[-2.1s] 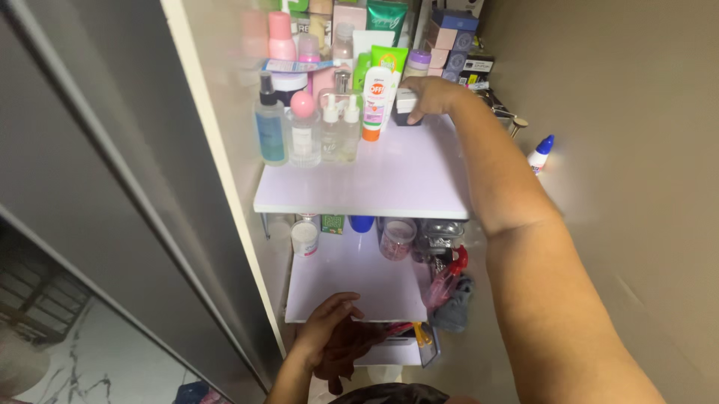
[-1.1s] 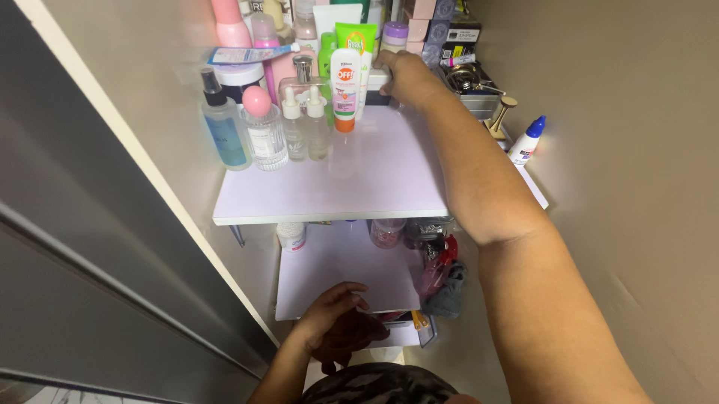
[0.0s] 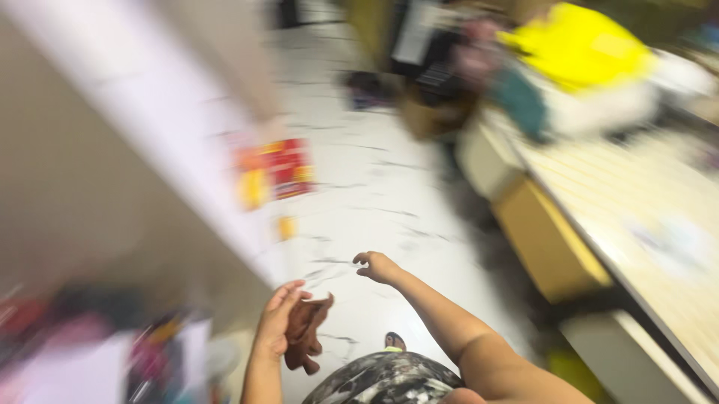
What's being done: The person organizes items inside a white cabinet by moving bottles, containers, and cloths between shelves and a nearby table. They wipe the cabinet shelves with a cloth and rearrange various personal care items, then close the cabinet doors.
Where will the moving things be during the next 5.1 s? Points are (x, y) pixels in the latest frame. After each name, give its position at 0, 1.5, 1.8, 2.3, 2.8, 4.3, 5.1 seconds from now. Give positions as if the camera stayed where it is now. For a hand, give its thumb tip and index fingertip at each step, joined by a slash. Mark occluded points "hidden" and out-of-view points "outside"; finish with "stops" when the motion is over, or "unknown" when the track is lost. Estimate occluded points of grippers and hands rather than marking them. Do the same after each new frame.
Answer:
brown cloth: (306, 330) (553, 227) (557, 220) (600, 240) (584, 255) (493, 229) outside
white plastic bag with packets: (677, 241) (677, 241) (677, 241) (677, 241) (677, 241) (600, 229) (346, 364)
green bottle with teal cap: hidden (675, 237) (675, 237) (675, 237) (647, 250) (486, 191) (264, 374)
small green and white box: hidden (616, 242) (614, 237) (618, 217) (598, 245) (492, 209) hidden
left hand: (296, 291)/(302, 284) (558, 200)/(559, 205) (561, 197)/(570, 208) (612, 217)/(614, 220) (608, 233)/(606, 236) (501, 218)/(495, 211) (303, 356)/(284, 358)
right hand: (359, 272)/(356, 261) (620, 250)/(626, 242) (619, 243)/(619, 240) (619, 230)/(623, 222) (627, 258)/(633, 250) (594, 231)/(598, 224) (357, 359)/(333, 356)

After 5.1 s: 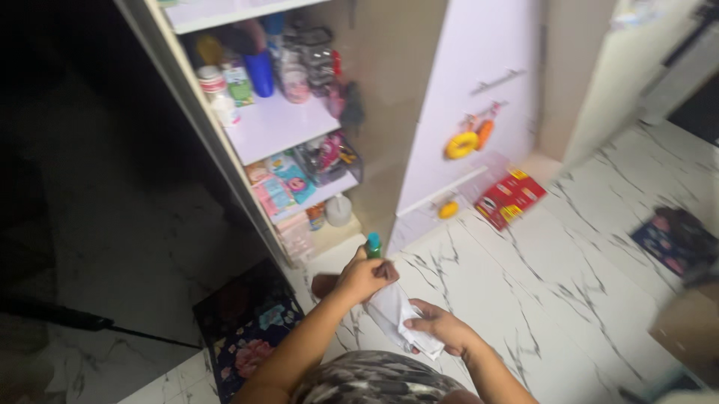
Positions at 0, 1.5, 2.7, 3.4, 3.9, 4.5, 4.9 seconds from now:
brown cloth: (328, 285) (273, 187) (281, 166) (283, 153) (279, 155) (278, 163) (273, 169)
white plastic bag with packets: (400, 318) outside outside outside outside outside outside
green bottle with teal cap: (374, 248) (257, 141) (263, 116) (262, 106) (259, 104) (261, 112) (254, 116)
small green and white box: hidden (284, 157) (290, 136) (290, 128) (287, 126) (288, 134) (281, 137)
left hand: (392, 279)/(385, 265) (288, 167)/(289, 166) (294, 143)/(294, 143) (295, 136)/(293, 135) (292, 136)/(290, 133) (293, 143)/(289, 139) (285, 146)/(285, 144)
right hand: (408, 325)/(400, 307) outside outside outside outside (257, 0)/outside outside

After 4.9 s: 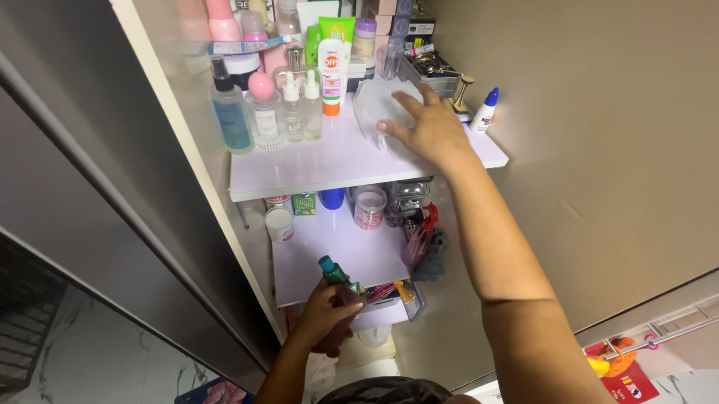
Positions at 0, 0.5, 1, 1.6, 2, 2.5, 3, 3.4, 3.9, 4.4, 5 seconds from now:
brown cloth: (336, 333) (336, 335) (348, 328) (341, 319) (362, 293) (376, 291) (332, 321) (323, 324) (352, 319) (344, 318) (359, 315)
white plastic bag with packets: (385, 111) (387, 113) (396, 112) (414, 85) (408, 114) (415, 126) stops
green bottle with teal cap: (334, 273) (333, 276) (352, 272) (342, 260) (354, 244) (360, 253) (374, 114) (464, 95) (503, 125) stops
small green and white box: (355, 288) (354, 291) (369, 290) (359, 277) (375, 263) (356, 273) (334, 285) (326, 286) (361, 283) (353, 283) (371, 276)
left hand: (357, 306)/(356, 298) (357, 307)/(356, 300) (370, 308)/(369, 297) (364, 296)/(361, 280) (380, 283)/(375, 261) (381, 292)/(381, 266) (346, 298)/(340, 275) (337, 299)/(331, 279) (366, 298)/(365, 278) (359, 297)/(357, 279) (366, 280)/(367, 275)
right hand: (380, 131)/(396, 96) (399, 151)/(406, 108) (419, 144)/(427, 118) (444, 131)/(449, 95) (423, 152)/(437, 113) (361, 265)/(343, 232) (381, 112)/(374, 79) (465, 95)/(465, 57) (508, 127)/(511, 96) (498, 116)/(498, 91) (383, 264)/(368, 245)

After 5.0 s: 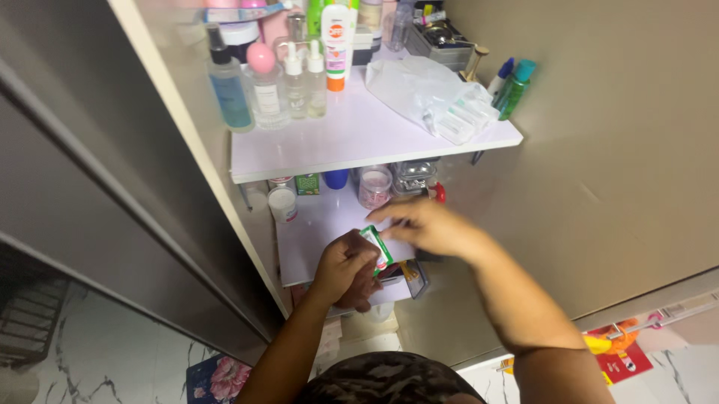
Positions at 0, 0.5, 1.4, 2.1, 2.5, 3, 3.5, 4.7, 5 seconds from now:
brown cloth: (362, 286) (362, 280) (322, 263) (328, 262) (349, 264) (353, 274) (410, 222) (357, 274) (376, 316)
white plastic bag with packets: (430, 98) (430, 98) (430, 98) (430, 98) (430, 98) (408, 95) (412, 115) (476, 254) (445, 305)
small green and white box: (375, 248) (378, 240) (456, 5) (464, 9) (471, 12) stops
left hand: (369, 252)/(370, 247) (357, 232)/(364, 227) (320, 233)/(317, 216) (324, 234)/(326, 224) (337, 233)/(356, 238) (341, 240)/(361, 239) (414, 163)/(435, 166) (388, 251)/(405, 205) (412, 299)/(418, 285)
right hand: (388, 237)/(373, 217) (386, 240)/(379, 213) outside (456, 14)/(461, 1) (463, 91)/(457, 58) (438, 122)/(442, 92) (451, 137)/(446, 116) (551, 255)/(542, 252) (445, 268)/(436, 262)

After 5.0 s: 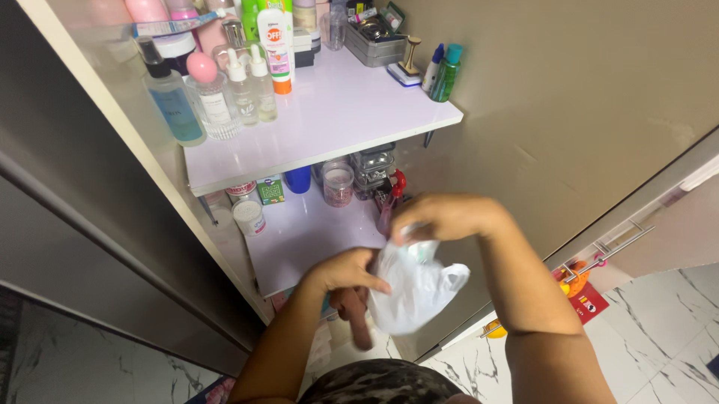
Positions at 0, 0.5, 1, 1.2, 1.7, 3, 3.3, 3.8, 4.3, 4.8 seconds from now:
brown cloth: (353, 311) (353, 285) (355, 288) (356, 289) (354, 295) (330, 188) (323, 187) (323, 185) (320, 180) (316, 183)
white plastic bag with packets: (413, 286) (359, 230) (378, 227) (374, 234) (371, 241) outside outside outside outside outside
left hand: (384, 287)/(389, 275) (369, 247)/(371, 234) (377, 245)/(377, 234) (377, 244)/(377, 231) (381, 245)/(381, 230) (346, 135)/(332, 107) (344, 137)/(333, 114) (342, 143)/(334, 122) stops
right hand: (405, 249)/(396, 245) (403, 249)/(408, 199) (401, 242)/(399, 232) (397, 235)/(391, 234) (383, 250)/(378, 238) outside outside outside outside outside

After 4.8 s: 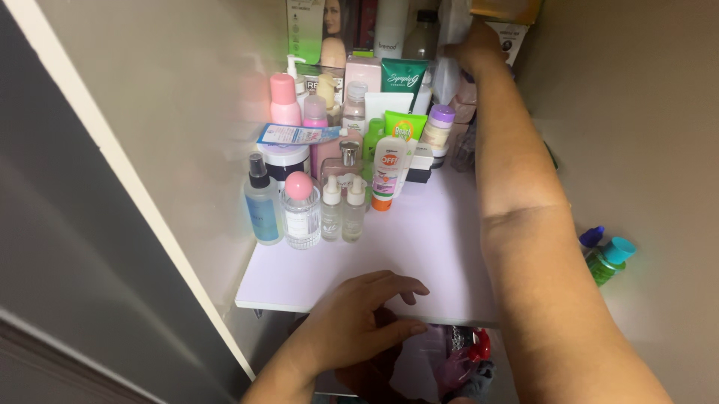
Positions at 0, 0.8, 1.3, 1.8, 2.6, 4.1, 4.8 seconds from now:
brown cloth: (371, 368) (370, 381) (378, 367) outside outside outside outside
white plastic bag with packets: (449, 50) (440, 72) (440, 72) hidden hidden hidden hidden
left hand: (420, 331)/(422, 292) (410, 323)/(415, 293) (374, 285)/(387, 284) outside/(391, 374) outside (310, 373)/(327, 356) outside
right hand: (441, 54)/(469, 24) (461, 27)/(479, 19) (423, 378)/(406, 329) (438, 385)/(436, 382) (500, 361)/(487, 366) outside outside

